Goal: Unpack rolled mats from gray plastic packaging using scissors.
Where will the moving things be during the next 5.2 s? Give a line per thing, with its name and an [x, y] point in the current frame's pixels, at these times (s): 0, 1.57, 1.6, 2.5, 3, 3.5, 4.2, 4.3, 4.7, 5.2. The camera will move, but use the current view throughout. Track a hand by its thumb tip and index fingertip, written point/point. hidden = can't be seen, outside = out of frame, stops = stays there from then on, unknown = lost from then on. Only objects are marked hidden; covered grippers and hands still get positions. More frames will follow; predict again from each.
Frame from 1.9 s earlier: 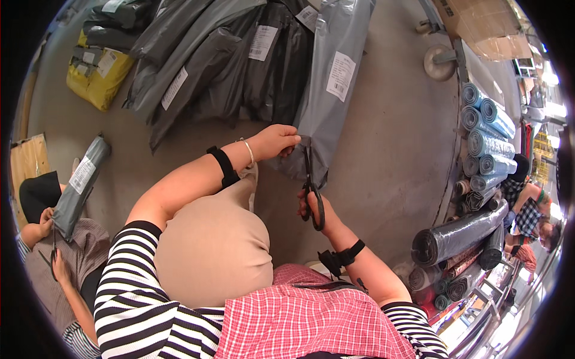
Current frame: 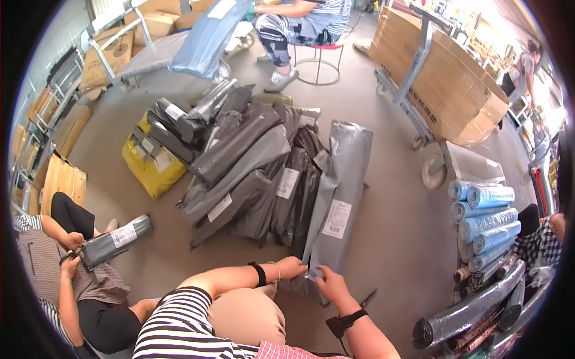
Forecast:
left hand: [308, 269]/[298, 270] outside/[444, 331] outside/[450, 313] [446, 354]/[426, 343] unknown

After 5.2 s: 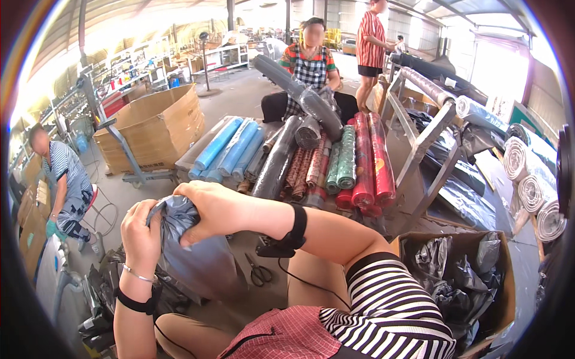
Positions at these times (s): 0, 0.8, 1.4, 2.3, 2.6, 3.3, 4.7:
gray plastic mailer bag: [198, 256] [178, 272] [232, 283] [219, 314] [219, 314] [225, 301] [201, 294]
gray rolled mat in clear film: hidden [155, 215] [189, 219] [181, 242] [181, 242] [100, 230] [275, 162]
left hand: [157, 210]/[155, 205] [184, 239]/[179, 209] [245, 319]/[246, 315] [203, 264]/[185, 237] [204, 266]/[182, 240] [184, 275]/[178, 266] [185, 280]/[187, 274]
right hand: [188, 238]/[179, 195] [205, 226]/[186, 189] [198, 171]/[194, 146] [203, 267]/[207, 224] [205, 256]/[203, 231] [154, 276]/[148, 194] [322, 100]/[305, 89]

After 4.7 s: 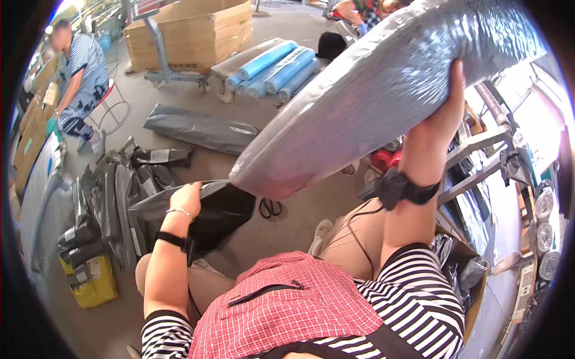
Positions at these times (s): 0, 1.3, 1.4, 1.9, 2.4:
gray plastic mailer bag: [207, 214] [215, 138] [210, 139] [417, 190] [442, 295]
gray rolled mat in clear film: [377, 94] [389, 122] stops
left hand: [196, 195]/[199, 188] [216, 174]/[217, 152] [219, 172]/[220, 150] [223, 148]/[237, 130] [224, 145]/[232, 134]
right hand: [455, 66]/[436, 47] [251, 201]/[252, 159] [249, 202]/[250, 164] [447, 191]/[447, 181] [468, 296]/[466, 299]

